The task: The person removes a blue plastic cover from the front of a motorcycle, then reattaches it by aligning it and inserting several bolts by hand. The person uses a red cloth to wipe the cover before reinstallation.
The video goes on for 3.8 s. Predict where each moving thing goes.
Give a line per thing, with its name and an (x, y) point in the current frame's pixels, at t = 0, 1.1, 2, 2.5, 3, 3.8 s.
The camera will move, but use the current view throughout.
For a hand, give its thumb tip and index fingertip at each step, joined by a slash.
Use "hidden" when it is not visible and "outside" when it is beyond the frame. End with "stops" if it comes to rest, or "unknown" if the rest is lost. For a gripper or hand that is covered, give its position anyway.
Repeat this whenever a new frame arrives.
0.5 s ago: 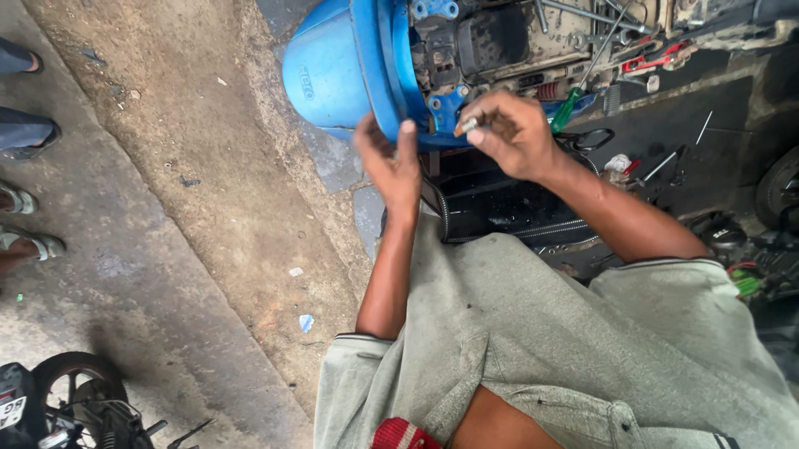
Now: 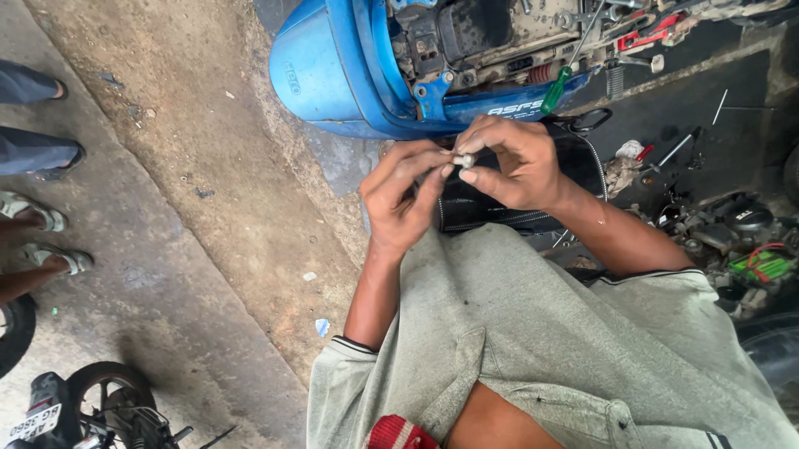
blue motorcycle grab rail: (350, 65) (334, 92) (352, 86) (366, 72) (373, 76) (387, 80)
left hand: (448, 165)/(444, 153) (405, 148)/(384, 144) (409, 137)/(402, 133) (415, 129)/(403, 120) (413, 131)/(403, 114) (418, 123)/(412, 116)
right hand: (466, 174)/(467, 149) (443, 97)/(452, 94) (469, 100)/(464, 85) (472, 84)/(470, 73) (460, 81)/(474, 73) (459, 76)/(479, 67)

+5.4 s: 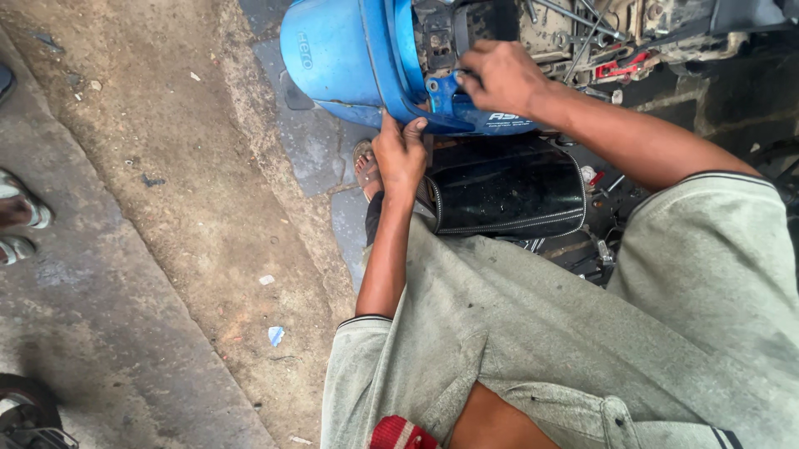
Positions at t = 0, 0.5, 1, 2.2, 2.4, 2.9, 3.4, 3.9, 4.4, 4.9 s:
blue motorcycle grab rail: (382, 60) (380, 60) (379, 61) (376, 58) (376, 60) (336, 57) (326, 40) (326, 40) (354, 62) (371, 60)
small metal bolt: hidden hidden hidden hidden hidden (464, 74) (513, 118) (508, 114) (438, 83) hidden
left hand: (418, 117)/(412, 108) (414, 118)/(406, 106) (415, 117)/(408, 106) (415, 117)/(405, 106) (414, 117)/(401, 105) (393, 121)/(379, 128) (432, 61)/(449, 13) (350, 112)/(314, 105) (389, 116)/(365, 102) (401, 101)/(377, 92)
right hand: (471, 80)/(469, 65) (467, 79)/(475, 71) (470, 80)/(463, 70) (471, 79)/(467, 79) (464, 75)/(462, 69) (470, 78)/(464, 71) (515, 119)/(516, 113) (502, 121)/(507, 107) (443, 86)/(436, 74) (437, 157)/(435, 80)

